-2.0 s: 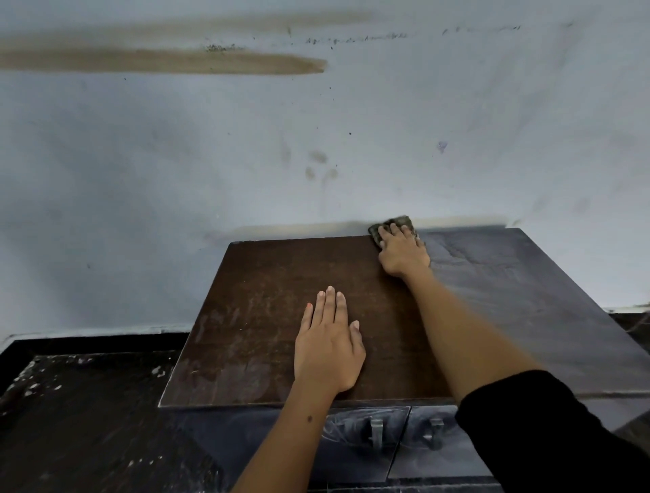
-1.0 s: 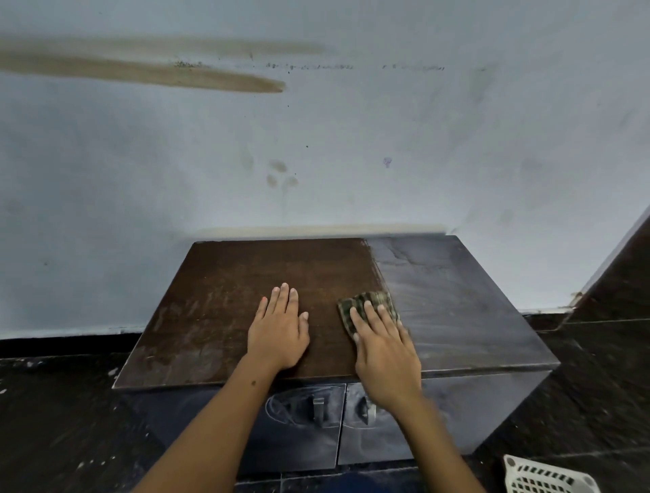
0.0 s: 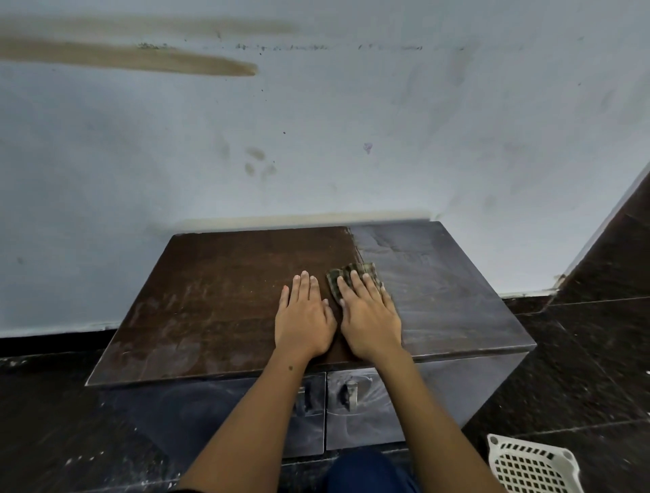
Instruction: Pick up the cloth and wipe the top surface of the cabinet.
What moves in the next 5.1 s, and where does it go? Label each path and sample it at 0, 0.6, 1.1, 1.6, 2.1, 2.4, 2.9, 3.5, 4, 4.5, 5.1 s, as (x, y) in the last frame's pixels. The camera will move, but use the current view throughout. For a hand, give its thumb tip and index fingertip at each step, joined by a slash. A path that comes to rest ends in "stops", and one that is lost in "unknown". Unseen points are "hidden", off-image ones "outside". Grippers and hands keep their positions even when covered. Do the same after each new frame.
green checked cloth: (354, 283) (357, 288) (350, 289) (361, 300) (378, 280) (362, 240) (380, 285) (369, 251) (359, 225) (380, 222) (413, 294)
left hand: (324, 296)/(311, 271) (324, 296)/(311, 270) (324, 296)/(311, 271) (326, 296)/(312, 271) (345, 282)/(330, 259) stops
right hand: (344, 295)/(342, 273) (347, 303)/(343, 280) (337, 303)/(335, 278) (354, 319)/(342, 295) (370, 294)/(362, 270) (353, 255)/(347, 236) (369, 301)/(363, 273) (360, 264)/(357, 242) (347, 240)/(348, 217) (372, 233)/(371, 215) (404, 310)/(398, 282)

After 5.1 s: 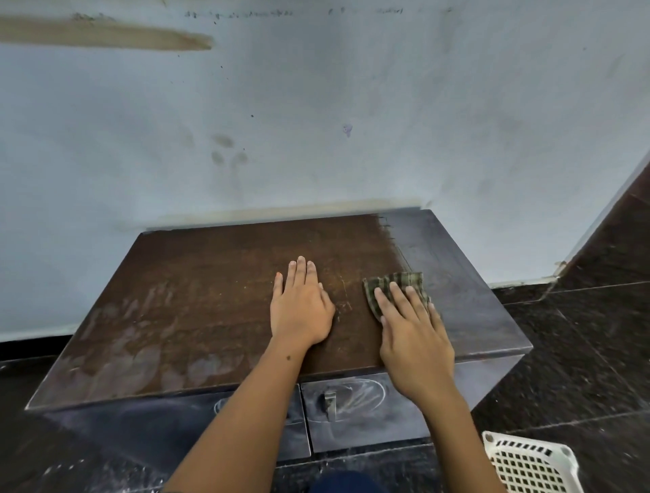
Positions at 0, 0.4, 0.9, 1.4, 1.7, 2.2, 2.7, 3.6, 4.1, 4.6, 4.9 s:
green checked cloth: (396, 294) (377, 232) (392, 269) (410, 314) (394, 263) (399, 271) (469, 310) (419, 249) (441, 287) (384, 212) (388, 210)
left hand: (319, 281)/(309, 255) (319, 281)/(309, 256) (328, 281)/(314, 254) (355, 296)/(339, 269) (354, 297)/(340, 270) (353, 297)/(339, 269) (354, 295)/(340, 268) (387, 285)/(372, 258) stops
right hand: (386, 312)/(380, 280) (367, 246)/(364, 226) (382, 282)/(376, 256) (404, 330)/(392, 298) (382, 278)/(378, 255) (390, 286)/(384, 262) (462, 326)/(452, 296) (412, 260)/(403, 238) (435, 302)/(423, 274) (369, 228)/(368, 205) (383, 222)/(375, 205)

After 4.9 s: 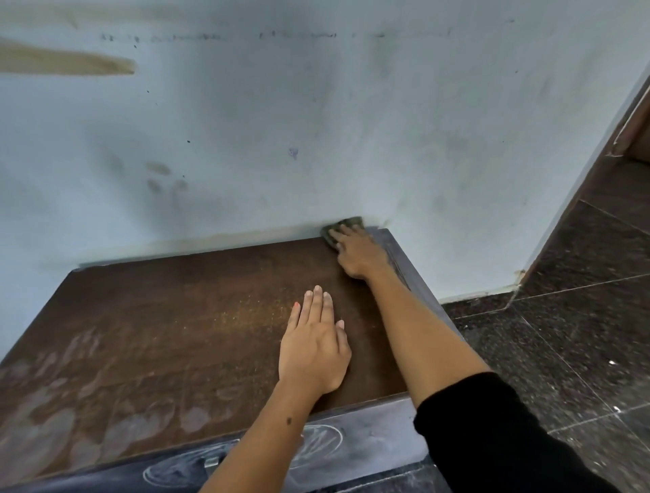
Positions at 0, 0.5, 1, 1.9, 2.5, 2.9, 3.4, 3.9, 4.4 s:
green checked cloth: (343, 232) (330, 233) (381, 274) (400, 328) (386, 247) (438, 324) (381, 227) (434, 303) (379, 338)
left hand: (339, 316)/(326, 283) (340, 320)/(327, 283) (339, 316)/(326, 284) (339, 316)/(326, 284) (340, 315)/(328, 284) (340, 315)/(327, 284) (340, 315)/(327, 282) (339, 318)/(326, 289) (317, 364)/(308, 324)
right hand: (338, 244)/(331, 227) (323, 247)/(317, 226) (373, 288)/(369, 262) (391, 347)/(386, 310) (373, 261)/(375, 237) (421, 340)/(419, 304) (368, 236)/(370, 217) (420, 315)/(422, 286) (343, 357)/(358, 310)

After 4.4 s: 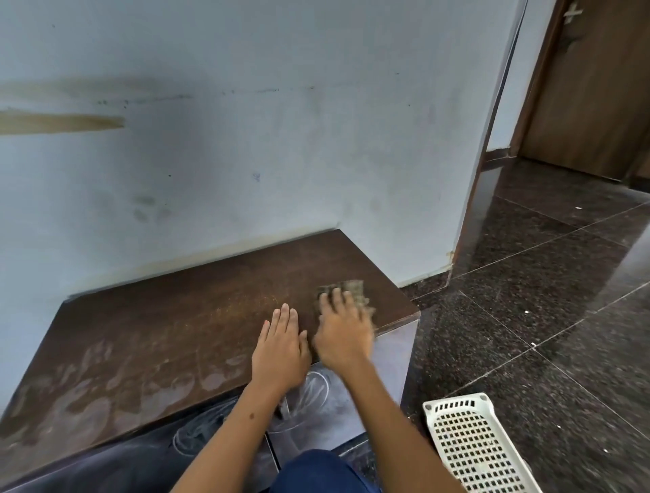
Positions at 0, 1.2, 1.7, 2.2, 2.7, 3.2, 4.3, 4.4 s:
green checked cloth: (343, 300) (13, 433) (190, 346) (171, 343) (95, 332) (340, 281) (355, 324) (305, 344)
left hand: (301, 325)/(289, 302) outside outside outside (15, 394)/(28, 380) (98, 404)/(91, 388) (120, 440)/(109, 409) (120, 436)/(111, 408)
right hand: (320, 318)/(325, 284) outside (164, 367)/(175, 331) (138, 363)/(155, 326) (66, 356)/(77, 325) (321, 290)/(329, 271) (346, 350)/(344, 316) (300, 380)/(292, 336)

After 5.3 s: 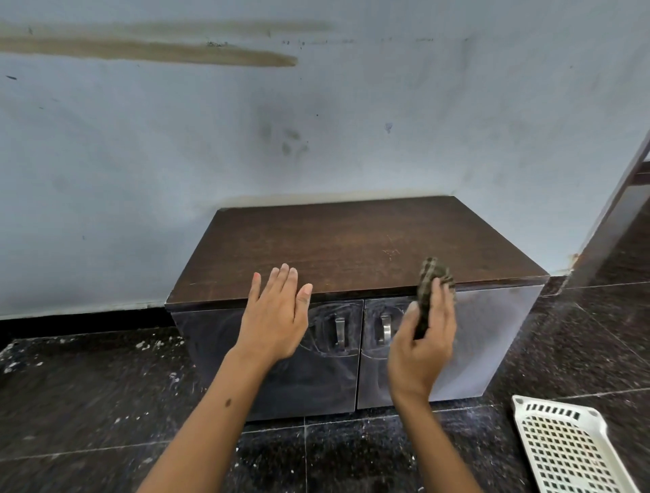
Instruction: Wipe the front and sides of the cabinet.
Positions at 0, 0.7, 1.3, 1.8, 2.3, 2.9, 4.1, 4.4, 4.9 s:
green checked cloth: (433, 288) (371, 302) (445, 293) (510, 286) (532, 285) (528, 283) (301, 302) (355, 305) (325, 302)
left hand: (304, 285)/(293, 262) (310, 295)/(293, 268) (342, 302)/(324, 268) (342, 304)/(323, 274) (339, 305)/(319, 280) (313, 307)/(296, 282) (164, 300)/(157, 294) (158, 301)/(162, 293) (141, 306)/(163, 297)
right hand: (417, 304)/(437, 280) (353, 330)/(355, 302) (422, 318)/(430, 290) (478, 307)/(493, 283) (500, 296)/(519, 277) (497, 293)/(515, 277) (289, 334)/(288, 307) (342, 333)/(344, 308) (311, 336)/(311, 305)

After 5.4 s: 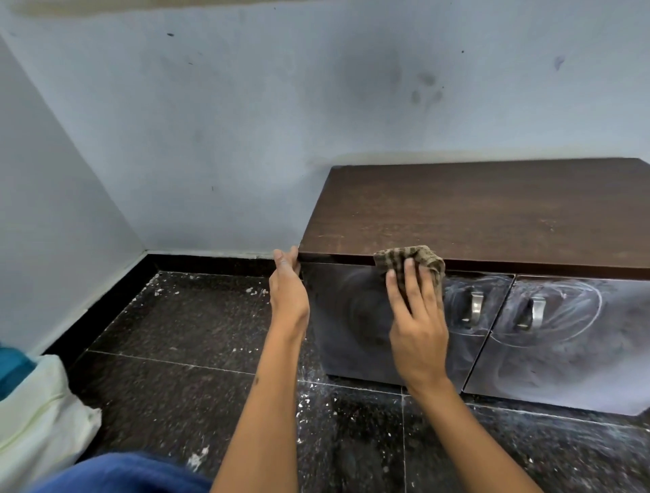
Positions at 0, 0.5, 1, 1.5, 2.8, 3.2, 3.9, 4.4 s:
green checked cloth: (409, 266) (386, 259) (385, 256) (641, 329) (560, 309) (545, 323) (550, 309) (512, 298)
left hand: (275, 253)/(295, 246) (264, 254)/(293, 249) (279, 249)/(291, 244) (476, 262)/(450, 226) (501, 301)/(517, 306) (487, 300)/(507, 307) (496, 293)/(510, 306) (472, 285)/(461, 292)
right hand: (414, 302)/(400, 268) (389, 297)/(373, 265) (394, 290)/(375, 262) outside (546, 335)/(547, 304) (529, 349)/(527, 322) (530, 337)/(533, 306) (472, 328)/(497, 294)

